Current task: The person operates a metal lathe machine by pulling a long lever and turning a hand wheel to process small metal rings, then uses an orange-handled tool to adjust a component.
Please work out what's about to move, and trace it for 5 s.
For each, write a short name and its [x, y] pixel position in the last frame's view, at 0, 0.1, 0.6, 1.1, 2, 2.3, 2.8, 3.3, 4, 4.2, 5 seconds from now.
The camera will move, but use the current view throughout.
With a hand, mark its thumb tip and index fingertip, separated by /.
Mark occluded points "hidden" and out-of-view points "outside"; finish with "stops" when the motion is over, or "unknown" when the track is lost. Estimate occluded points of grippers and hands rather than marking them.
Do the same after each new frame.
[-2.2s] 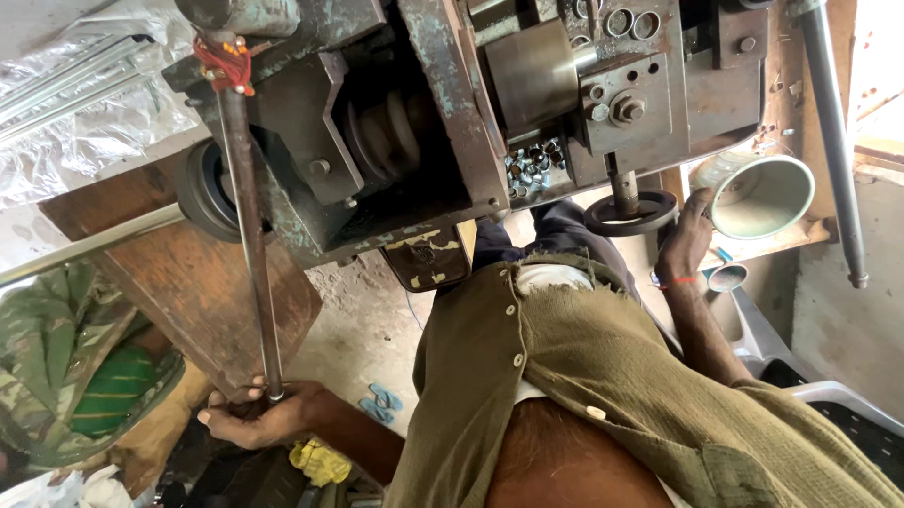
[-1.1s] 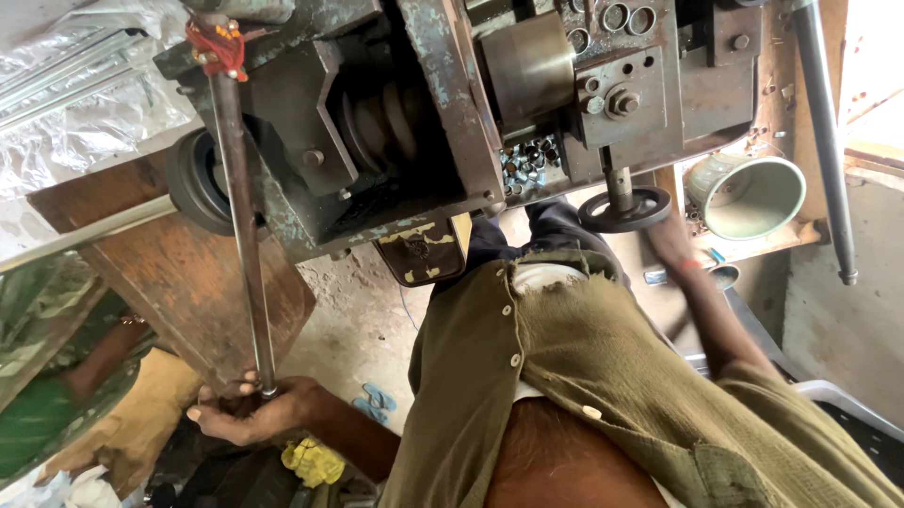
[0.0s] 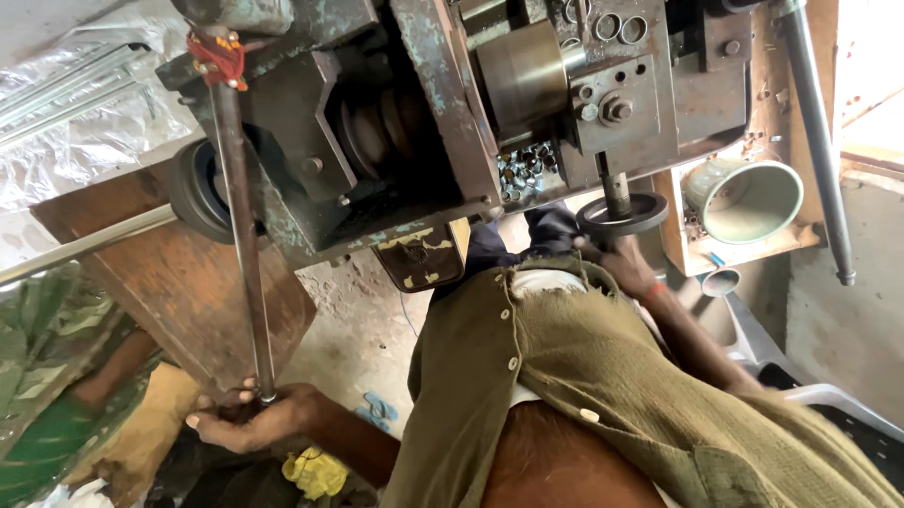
left hand: [231, 385]/[190, 420] [240, 385]/[198, 419] [244, 380]/[196, 418] [241, 378]/[192, 416] [209, 436]/[235, 398] [243, 382]/[192, 420] [244, 383]/[190, 420] [244, 382]/[192, 418] [232, 391]/[188, 418] [245, 383]/[198, 419] [243, 382]/[194, 421]
right hand: [588, 237]/[589, 240] [625, 220]/[613, 239] [701, 188]/[662, 225] [699, 178]/[642, 197] [607, 218]/[605, 213] [588, 240]/[579, 239] [634, 223]/[620, 238] [703, 192]/[666, 231] [581, 238]/[586, 240] [629, 215]/[625, 217] [626, 239]/[618, 233]

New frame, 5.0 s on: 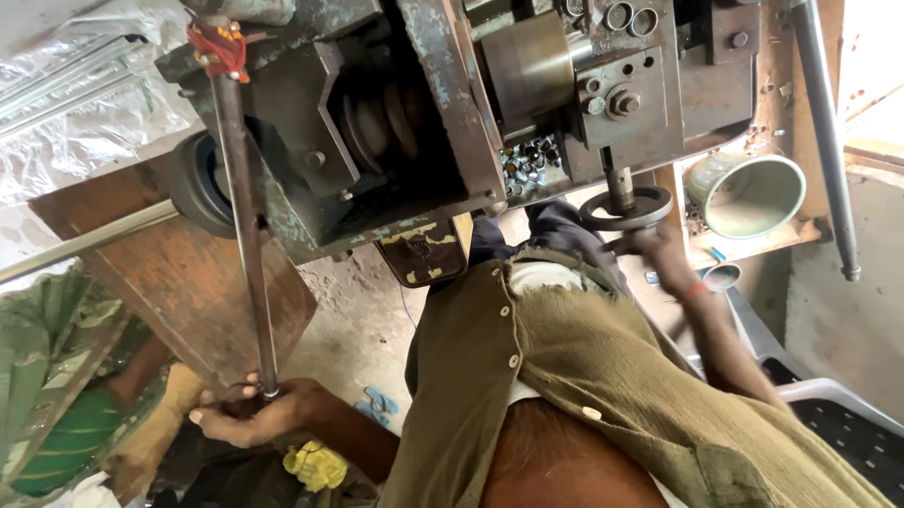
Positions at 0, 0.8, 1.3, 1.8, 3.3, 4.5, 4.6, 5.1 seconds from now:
right hand: [629, 234]/[620, 228] [705, 185]/[669, 225] [704, 177]/[660, 211] [617, 211]/[613, 213] [693, 189]/[649, 212] [653, 220]/[643, 219] [638, 242]/[618, 251] [591, 216]/[592, 206]

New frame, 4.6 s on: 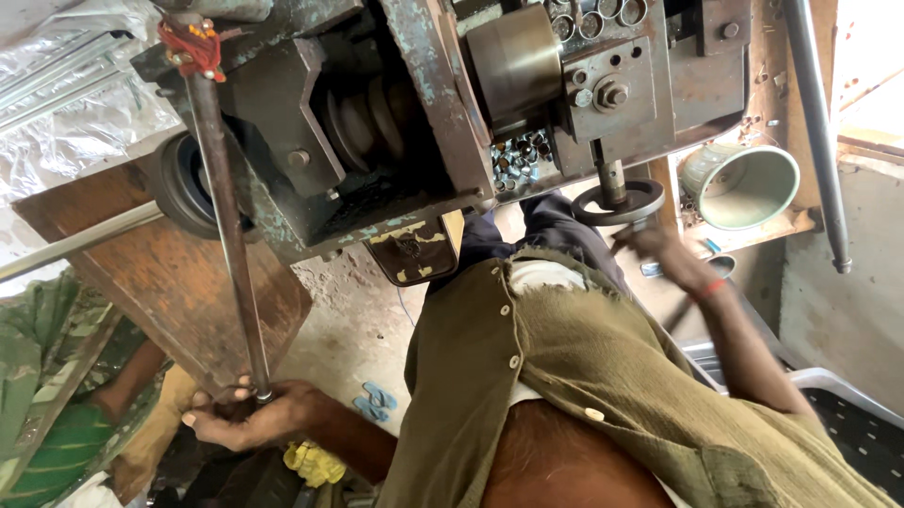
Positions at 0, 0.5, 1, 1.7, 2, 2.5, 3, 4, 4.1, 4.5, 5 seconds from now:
left hand: [233, 384]/[187, 420] [246, 380]/[192, 420] [235, 378]/[184, 419] [224, 390]/[182, 418] [234, 380]/[188, 418] [240, 377]/[191, 415] [251, 385]/[209, 421] [236, 380]/[186, 417] [238, 379]/[187, 417] stops
right hand: [634, 236]/[614, 245] [586, 210]/[588, 200] [597, 223]/[592, 237] [704, 178]/[665, 213] [705, 171]/[647, 197] [586, 210]/[589, 212] [620, 210]/[611, 201] [691, 187]/[649, 190] [694, 180]/[648, 209] [700, 175]/[658, 195] [588, 223]/[591, 240]

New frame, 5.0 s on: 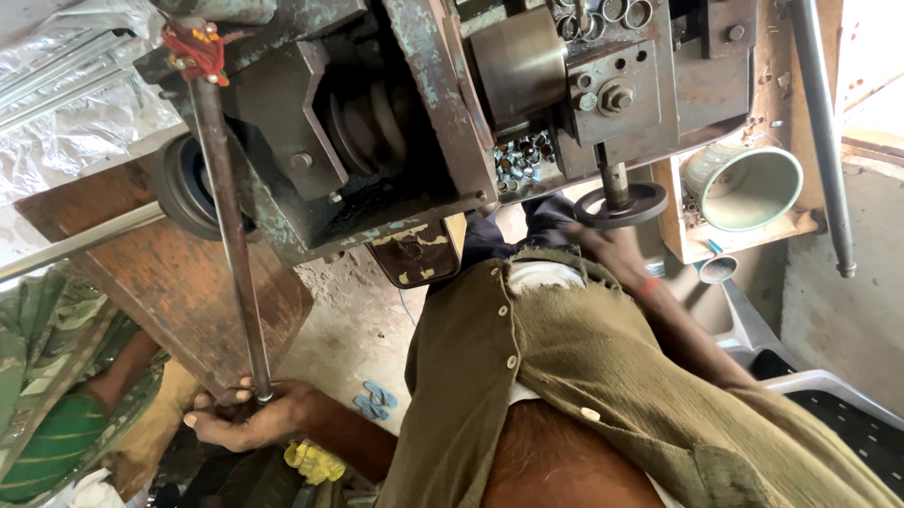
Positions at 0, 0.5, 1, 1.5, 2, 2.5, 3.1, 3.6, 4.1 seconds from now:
left hand: [231, 386]/[195, 416] [249, 393]/[209, 419] [235, 379]/[193, 416] [237, 379]/[183, 422] [238, 382]/[185, 418] [226, 386]/[182, 420] [234, 382]/[190, 422] [191, 423]/[194, 397] [225, 384]/[182, 420]
right hand: [590, 225]/[593, 242] [576, 227]/[573, 222] [630, 235]/[621, 219] [675, 201]/[637, 214] [698, 184]/[641, 196] [676, 194]/[633, 209] [592, 231]/[586, 237] [593, 239]/[589, 219] [648, 203]/[622, 227]

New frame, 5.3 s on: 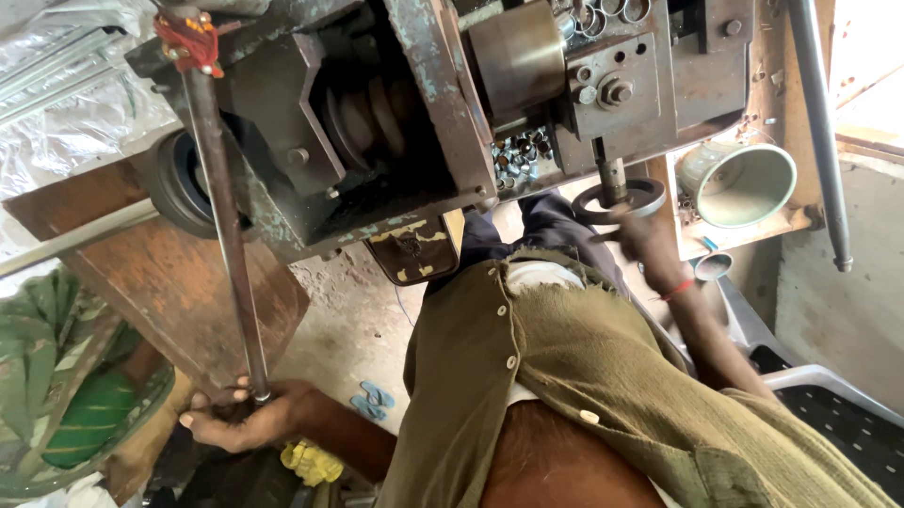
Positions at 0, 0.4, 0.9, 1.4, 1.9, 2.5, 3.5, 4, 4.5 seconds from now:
long steel lever: [230, 229] [228, 227] [238, 226] [246, 227] [253, 224] [259, 217] [244, 248] stops
black hand wheel: [619, 202] [618, 200] [614, 199] [583, 214] stops
small metal ring: hidden hidden hidden hidden hidden [637, 21] [607, 212] [587, 268] [546, 271]
left hand: [236, 381]/[187, 419] [237, 379]/[188, 418] [255, 378]/[208, 412] [268, 384]/[262, 366] [302, 367]/[318, 357] [304, 361]/[318, 352] [427, 346]/[409, 353] [591, 290]/[588, 279] [550, 295]/[546, 283]
right hand: [621, 210]/[610, 219] [645, 227]/[632, 238] [599, 237]/[585, 248] [675, 134]/[689, 133] [562, 23]/[547, 19] [658, 38]/[652, 36] [632, 225]/[599, 209] [602, 267]/[590, 271] [560, 281]/[556, 282]

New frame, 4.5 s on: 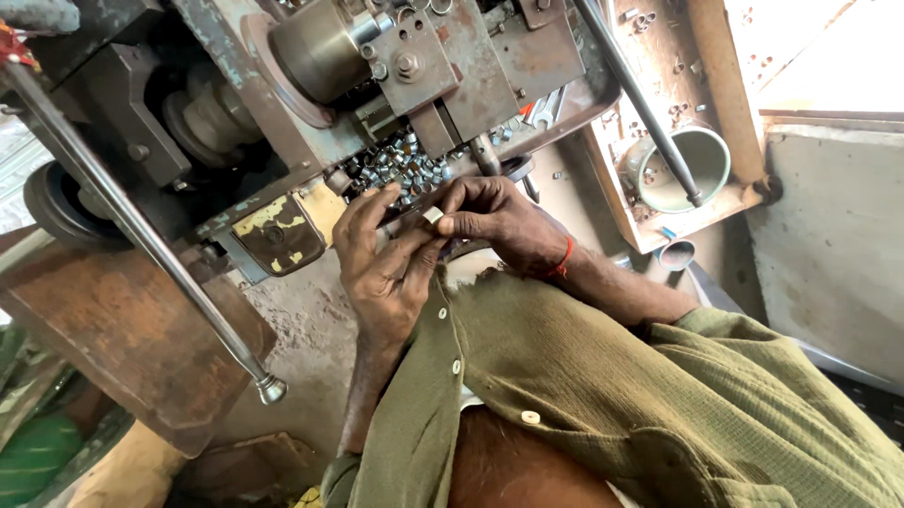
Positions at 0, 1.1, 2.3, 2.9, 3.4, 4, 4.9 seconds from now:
small metal ring: [432, 216] [418, 224] [414, 274] [392, 248] [404, 240] [401, 263] [408, 265]
orange-handled tool: [527, 109] [527, 109] hidden [590, 167] [501, 218] [464, 236] [471, 235]
left hand: [442, 241]/[433, 228] [430, 241]/[410, 210] [418, 289]/[407, 258] [389, 265]/[375, 230] [399, 262]/[388, 225] [401, 281]/[392, 246] [409, 273]/[402, 247]
right hand: [446, 223]/[447, 228] [539, 177]/[543, 202] [545, 83]/[559, 51] [586, 156]/[614, 140] [491, 263]/[492, 223] [463, 276]/[458, 256] [465, 269]/[460, 252]

